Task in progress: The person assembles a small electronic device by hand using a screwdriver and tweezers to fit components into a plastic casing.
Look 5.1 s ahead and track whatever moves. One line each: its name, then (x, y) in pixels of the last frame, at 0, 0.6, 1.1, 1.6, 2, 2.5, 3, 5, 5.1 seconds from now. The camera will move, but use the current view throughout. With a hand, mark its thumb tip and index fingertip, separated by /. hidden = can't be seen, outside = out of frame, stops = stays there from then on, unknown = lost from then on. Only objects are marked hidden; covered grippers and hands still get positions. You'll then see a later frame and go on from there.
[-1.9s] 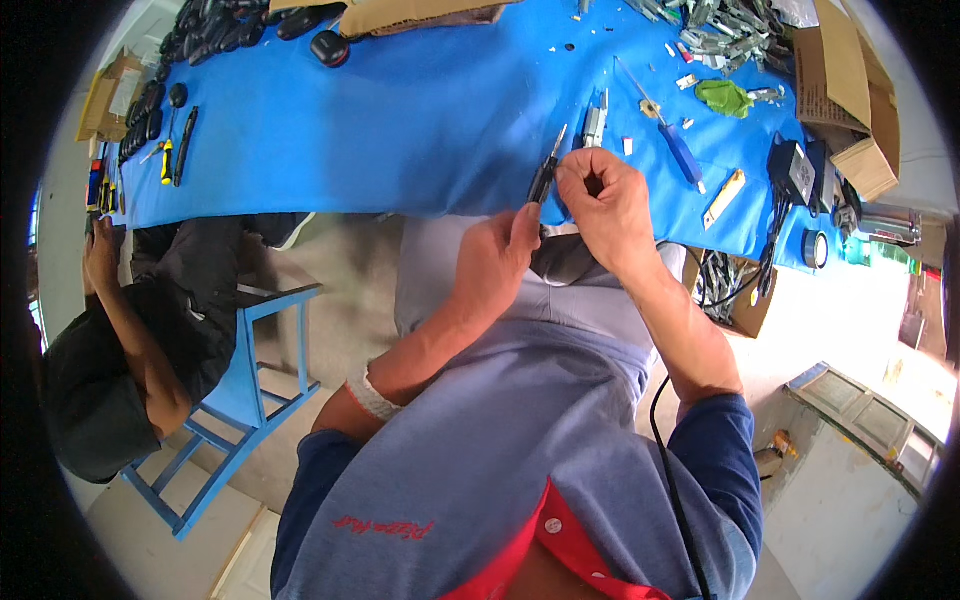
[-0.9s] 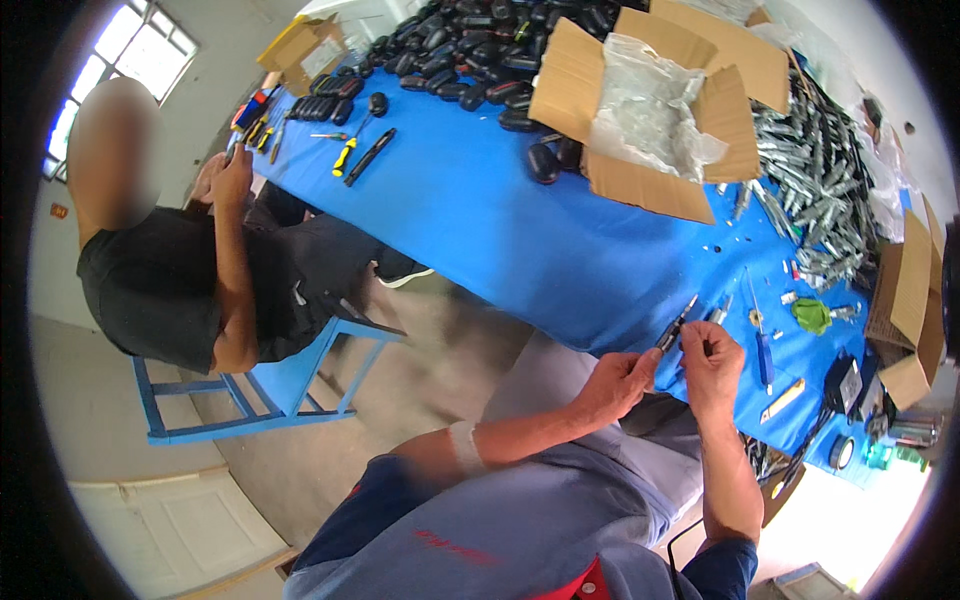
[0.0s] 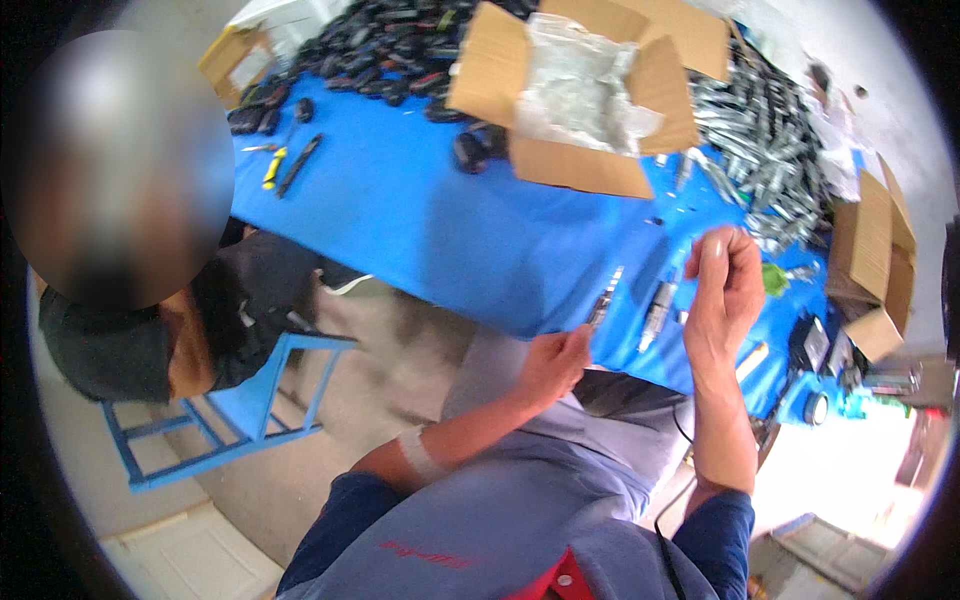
black and silver pen-shaped device: (600, 310) (599, 334) (590, 342) (584, 332) stops
blue-handled screwdriver: (717, 311) (717, 311) (717, 311) (716, 311) (714, 342) (681, 379) (677, 370) stops
left hand: (585, 328)/(580, 368) (583, 345)/(573, 390) (578, 342)/(577, 385) (569, 333)/(571, 372) stops
right hand: (709, 241)/(706, 244) (715, 81)/(702, 80) (747, 337)/(751, 331) (721, 350)/(739, 334) (735, 376)/(732, 360) (717, 397)/(702, 386) (713, 388)/(698, 378) stops

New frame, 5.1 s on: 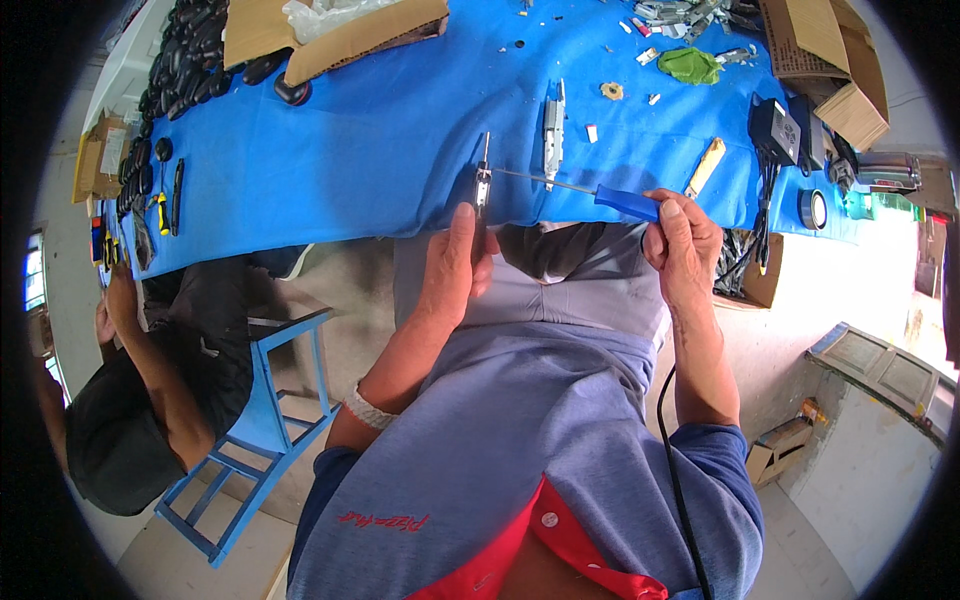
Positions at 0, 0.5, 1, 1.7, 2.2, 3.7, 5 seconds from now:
black and silver pen-shaped device: (482, 198) (482, 198) (484, 198) (487, 198) (490, 196) (495, 195) (517, 187)
blue-handled screwdriver: (605, 195) (598, 197) (601, 198) (606, 195) (605, 192) (607, 183) (632, 116)
left hand: (463, 206)/(488, 253) (464, 207)/(488, 253) (468, 208)/(488, 254) (476, 209)/(489, 255) (480, 209)/(494, 257) (488, 215)/(492, 255) (500, 188)/(519, 244)
right hand: (669, 201)/(643, 199) (664, 203)/(639, 200) (668, 201)/(641, 200) (674, 197)/(647, 196) (674, 186)/(656, 197) (676, 178)/(668, 185) (646, 80)/(669, 68)

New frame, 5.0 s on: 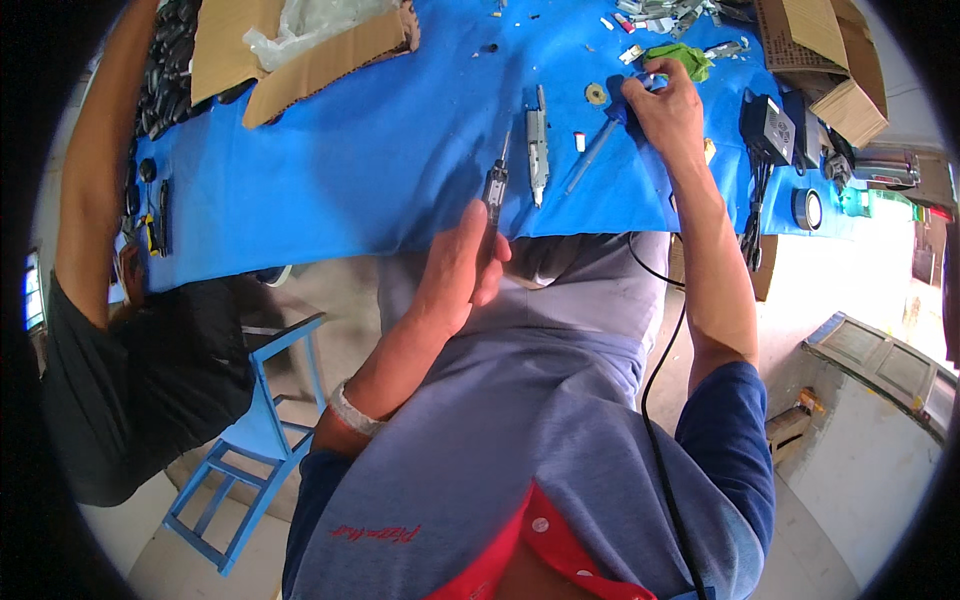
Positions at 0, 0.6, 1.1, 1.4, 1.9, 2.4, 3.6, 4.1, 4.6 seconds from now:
black and silver pen-shaped device: (494, 201) (482, 219) (482, 214) (484, 212) (484, 209) (487, 209) (492, 210) stops
blue-handled screwdriver: (615, 117) (608, 161) (589, 184) (586, 183) (586, 183) (569, 172) (528, 147) (522, 158) (515, 133)
left hand: (475, 204)/(498, 258) (463, 225)/(486, 273) (464, 221)/(484, 270) (464, 219)/(485, 268) (465, 218)/(485, 267) (469, 217)/(489, 270) (476, 215)/(495, 270) stops
right hand: (629, 79)/(654, 65) (669, 156)/(698, 139) (643, 186)/(678, 163) (645, 184)/(677, 162) (648, 184)/(675, 163) (632, 167)/(656, 127) (580, 106)/(573, 63) (601, 91)/(558, 70) (598, 39)/(557, 41)

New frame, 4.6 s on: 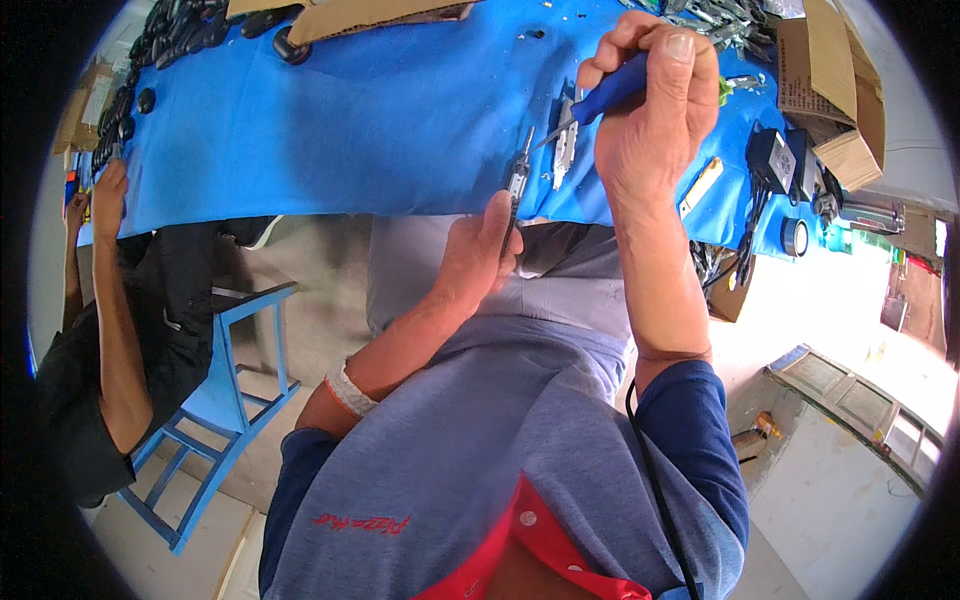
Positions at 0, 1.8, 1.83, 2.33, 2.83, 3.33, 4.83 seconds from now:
blue-handled screwdriver: (586, 109) (581, 91) (580, 93) (546, 106) (549, 111) (557, 100) (548, 118)
right hand: (685, 49)/(642, 40) (660, 34)/(613, 32) (661, 38)/(615, 36) (618, 21)/(555, 38) (598, 29)/(607, 31) (635, 19)/(601, 10) (601, 72)/(598, 35)

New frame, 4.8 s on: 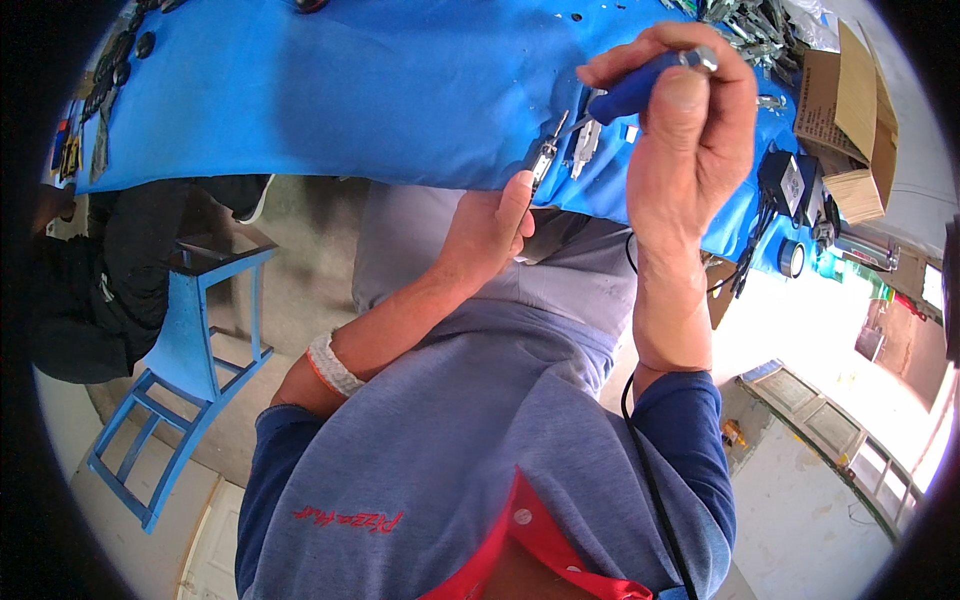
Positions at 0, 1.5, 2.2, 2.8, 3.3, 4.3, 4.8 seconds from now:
blue-handled screwdriver: (605, 106) (637, 116) (636, 116) (641, 118) (642, 120) (673, 186) (656, 222)
left hand: (529, 166)/(523, 228) (531, 173)/(519, 229) (532, 171)/(521, 228) (535, 171)/(522, 230) (531, 172)/(521, 231) (527, 172)/(513, 230) (517, 184)/(508, 235)
right hand: (674, 72)/(671, 33) (734, 89)/(731, 64) (694, 95)/(702, 66) (712, 93)/(714, 77) (702, 103)/(705, 83) (737, 201)/(738, 201) (711, 242)/(711, 239)

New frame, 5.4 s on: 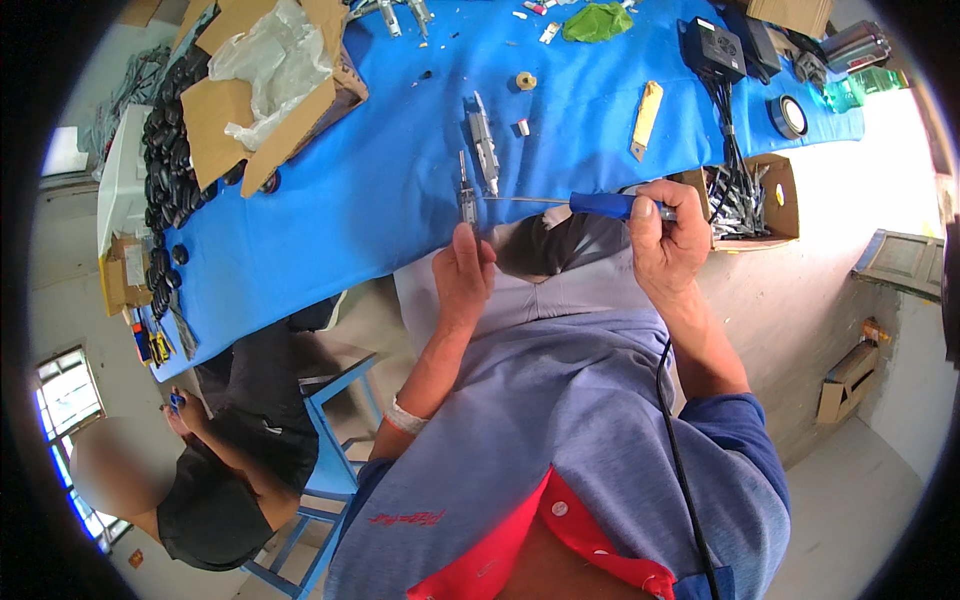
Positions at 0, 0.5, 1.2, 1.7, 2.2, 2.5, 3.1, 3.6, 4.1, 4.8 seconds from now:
right hand: (634, 200)/(640, 198) (617, 210)/(637, 203) (621, 226)/(638, 217) (618, 222)/(633, 214) (617, 225)/(631, 217) (618, 226)/(635, 217) (621, 224)/(634, 216) (623, 222)/(635, 212) (635, 202)/(637, 204) (635, 211)/(638, 210)

